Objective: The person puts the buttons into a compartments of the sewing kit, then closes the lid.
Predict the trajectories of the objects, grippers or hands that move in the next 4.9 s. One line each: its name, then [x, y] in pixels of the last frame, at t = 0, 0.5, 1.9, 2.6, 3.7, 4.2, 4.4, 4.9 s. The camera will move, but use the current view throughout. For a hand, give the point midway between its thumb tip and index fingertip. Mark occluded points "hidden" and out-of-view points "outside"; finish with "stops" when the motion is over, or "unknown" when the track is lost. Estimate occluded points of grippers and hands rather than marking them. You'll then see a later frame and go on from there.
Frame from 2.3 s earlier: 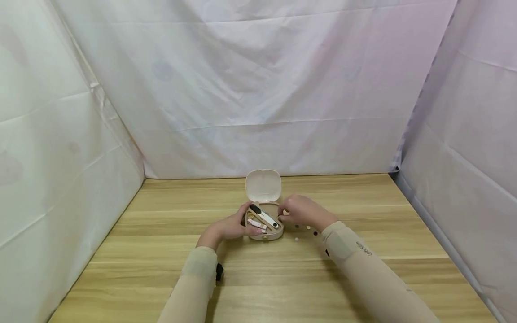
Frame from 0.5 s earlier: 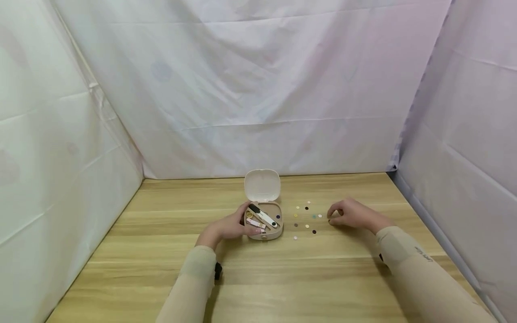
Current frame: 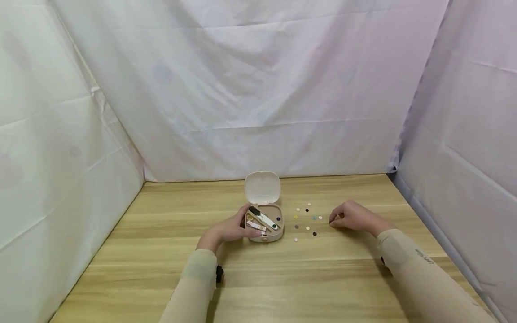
dark green button: [330, 223] [331, 223] [321, 215] [293, 205] [275, 214] [276, 215] stops
right hand: [332, 226] [332, 227] [324, 218] [295, 207] [276, 218] [278, 220] [278, 222] [279, 215]

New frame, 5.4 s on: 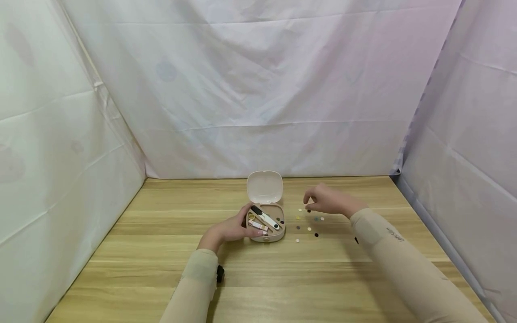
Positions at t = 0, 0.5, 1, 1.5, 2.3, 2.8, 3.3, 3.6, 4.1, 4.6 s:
teal button: [317, 218] [317, 218] [317, 219] [316, 218] [296, 206] [288, 206] [283, 211] [282, 214] stops
right hand: [306, 208] [317, 220] [318, 223] [318, 222] [299, 209] [291, 209] [284, 214] [283, 218] stops

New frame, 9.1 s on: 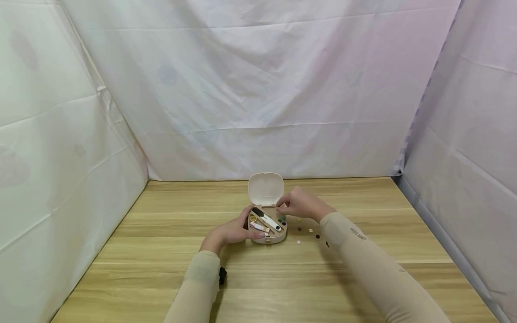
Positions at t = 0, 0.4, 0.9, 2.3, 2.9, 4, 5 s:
right hand: [278, 213] [275, 218] [275, 219] [280, 212] [288, 208] [312, 235] [311, 235]

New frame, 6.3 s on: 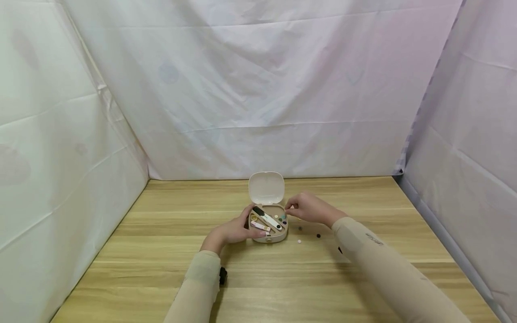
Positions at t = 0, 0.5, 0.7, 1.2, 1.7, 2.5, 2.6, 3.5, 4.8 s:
right hand: [286, 215] [279, 217] [279, 218] [279, 218] [279, 218] [281, 213] [282, 213] [296, 227] [300, 247]

